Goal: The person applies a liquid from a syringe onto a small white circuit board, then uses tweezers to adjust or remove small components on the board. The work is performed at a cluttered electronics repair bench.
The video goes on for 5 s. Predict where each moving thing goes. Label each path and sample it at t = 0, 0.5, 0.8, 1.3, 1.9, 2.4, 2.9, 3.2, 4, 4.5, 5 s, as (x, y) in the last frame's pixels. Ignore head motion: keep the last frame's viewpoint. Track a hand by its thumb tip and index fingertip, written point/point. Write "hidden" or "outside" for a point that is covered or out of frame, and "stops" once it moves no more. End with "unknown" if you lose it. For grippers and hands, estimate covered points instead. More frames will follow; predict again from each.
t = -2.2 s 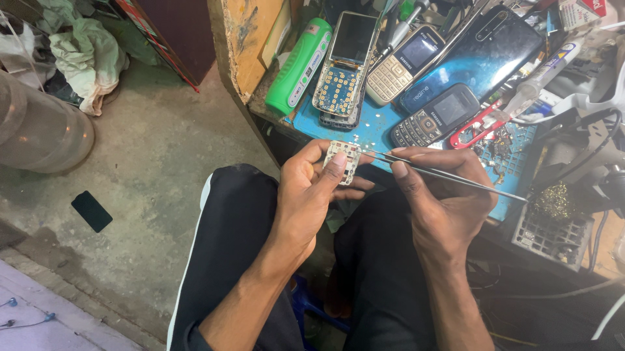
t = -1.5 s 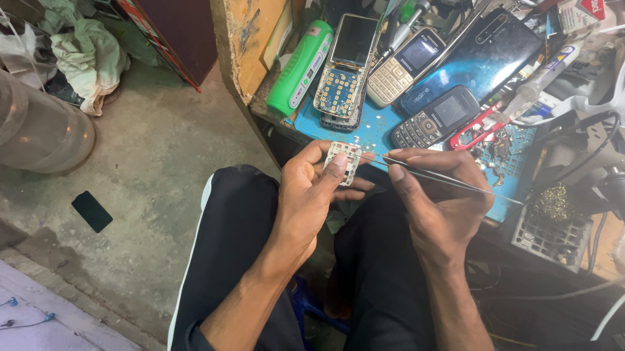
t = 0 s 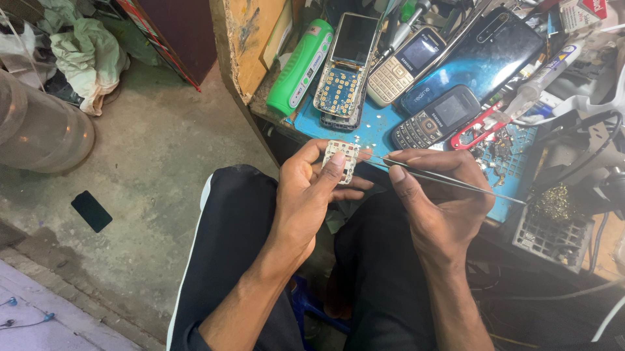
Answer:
small white keypad circuit board: (341, 162) (341, 162) (342, 163) (340, 163) (340, 163) (341, 162) (340, 163) (340, 162) (340, 162) (327, 159) (325, 158)
left hand: (341, 150)/(354, 151) (341, 149)/(354, 151) (343, 150)/(355, 150) (341, 152)/(353, 150) (341, 150)/(354, 150) (342, 151)/(354, 149) (342, 151)/(354, 149) (342, 151)/(354, 150) (341, 151)/(353, 151) (326, 146)/(342, 150) (324, 145)/(343, 148)

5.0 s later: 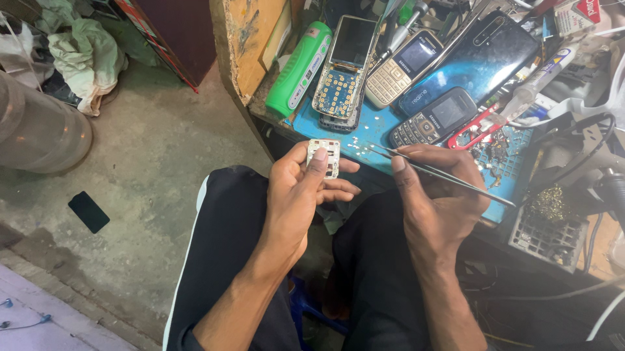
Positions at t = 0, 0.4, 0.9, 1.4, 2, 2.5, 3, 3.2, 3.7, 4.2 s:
small white keypad circuit board: (323, 159) (325, 160) (329, 166) (330, 167) stops
left hand: (322, 146)/(341, 149) (324, 146)/(343, 142) (332, 156)/(339, 138) (339, 161)/(339, 141) (321, 150)/(343, 139) stops

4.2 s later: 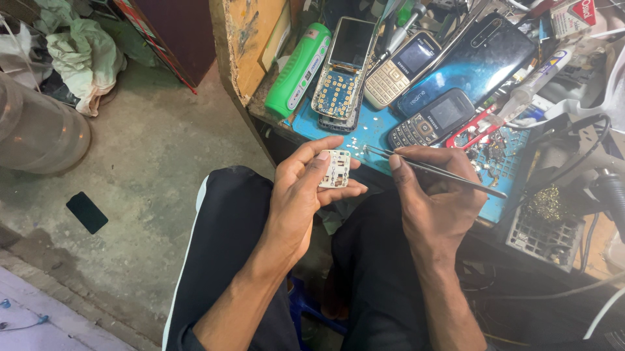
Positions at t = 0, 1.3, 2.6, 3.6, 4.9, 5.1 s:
small white keypad circuit board: (333, 169) (333, 168) (340, 168) (346, 174) stops
long metal tweezers: (436, 171) (432, 172) (438, 174) (442, 148) stops
left hand: (323, 151)/(343, 141) (323, 151)/(343, 140) (336, 166)/(343, 130) (341, 170)/(351, 151) stops
right hand: (394, 156)/(409, 153) (394, 156)/(406, 155) (389, 164)/(402, 164) (391, 157)/(402, 147) (383, 162)/(394, 145) (383, 162)/(395, 143)

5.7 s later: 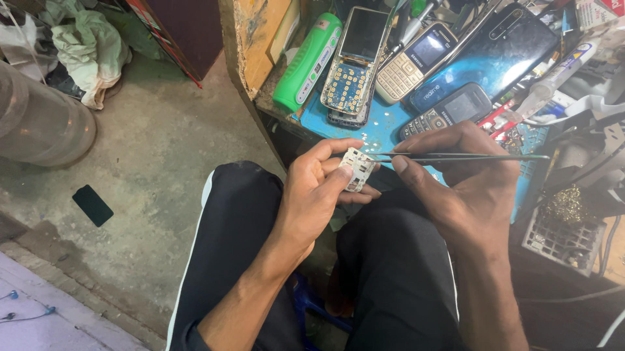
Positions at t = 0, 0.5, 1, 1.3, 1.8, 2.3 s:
long metal tweezers: (457, 157) (456, 165) (454, 170) stops

